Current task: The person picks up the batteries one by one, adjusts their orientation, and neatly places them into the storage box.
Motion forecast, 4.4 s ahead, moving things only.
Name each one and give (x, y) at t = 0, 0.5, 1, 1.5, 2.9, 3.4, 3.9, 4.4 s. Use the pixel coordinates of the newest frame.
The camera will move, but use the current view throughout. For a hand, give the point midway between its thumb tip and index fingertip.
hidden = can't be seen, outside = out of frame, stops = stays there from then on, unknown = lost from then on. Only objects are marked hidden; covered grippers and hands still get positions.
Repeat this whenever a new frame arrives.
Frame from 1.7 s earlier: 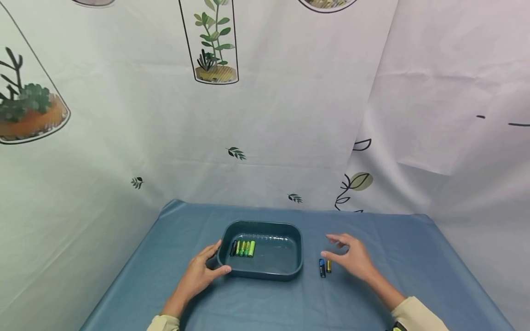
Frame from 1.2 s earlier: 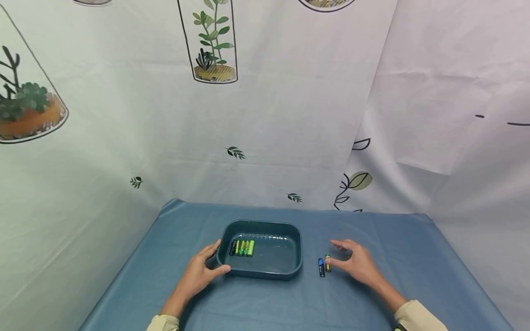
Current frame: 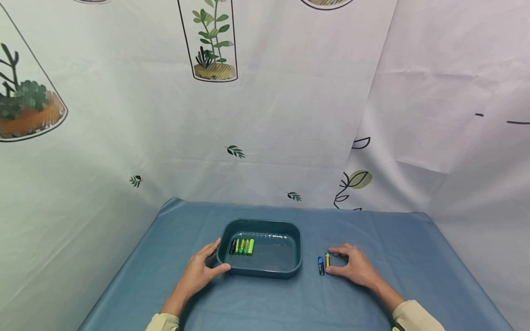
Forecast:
yellow and black battery: (328, 261) (328, 261) (329, 258) (330, 250) (306, 226) (290, 222) (277, 225) (271, 226)
right hand: (324, 262) (324, 264) (325, 261) (328, 254) (302, 231) (285, 225) (273, 228) (266, 229)

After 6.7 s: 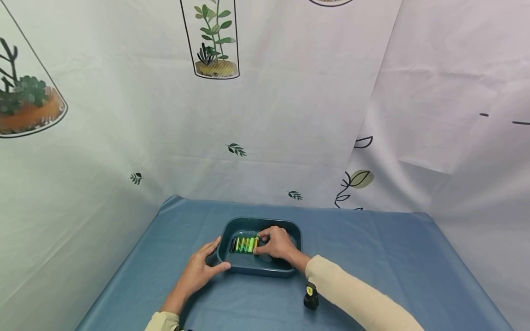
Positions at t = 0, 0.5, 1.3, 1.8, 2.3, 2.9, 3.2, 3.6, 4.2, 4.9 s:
right hand: (250, 247) (251, 248) (249, 250) (250, 245) (266, 236) (309, 242) (316, 254) (315, 261) (317, 267) (319, 269)

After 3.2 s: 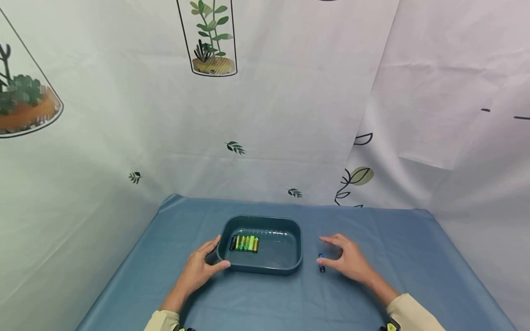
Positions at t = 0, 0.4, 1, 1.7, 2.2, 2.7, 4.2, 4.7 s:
blue and black battery: (321, 263) (321, 263) (322, 263) (322, 262) (323, 261) (326, 256) (319, 231) (310, 229)
right hand: (315, 252) (315, 260) (317, 265) (318, 267) (318, 266) (321, 261) (315, 236) (305, 233)

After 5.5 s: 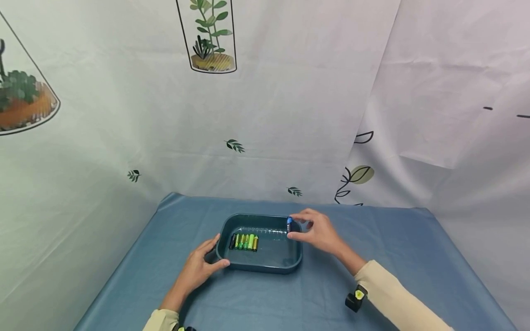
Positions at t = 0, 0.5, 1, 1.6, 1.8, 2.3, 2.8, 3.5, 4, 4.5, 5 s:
blue and black battery: (289, 226) (280, 226) (274, 227) (267, 228) (265, 230) (261, 234) (260, 235) (261, 239) stops
right hand: (285, 229) (276, 230) (269, 230) (262, 232) (260, 233) (255, 237) (254, 240) (254, 243) stops

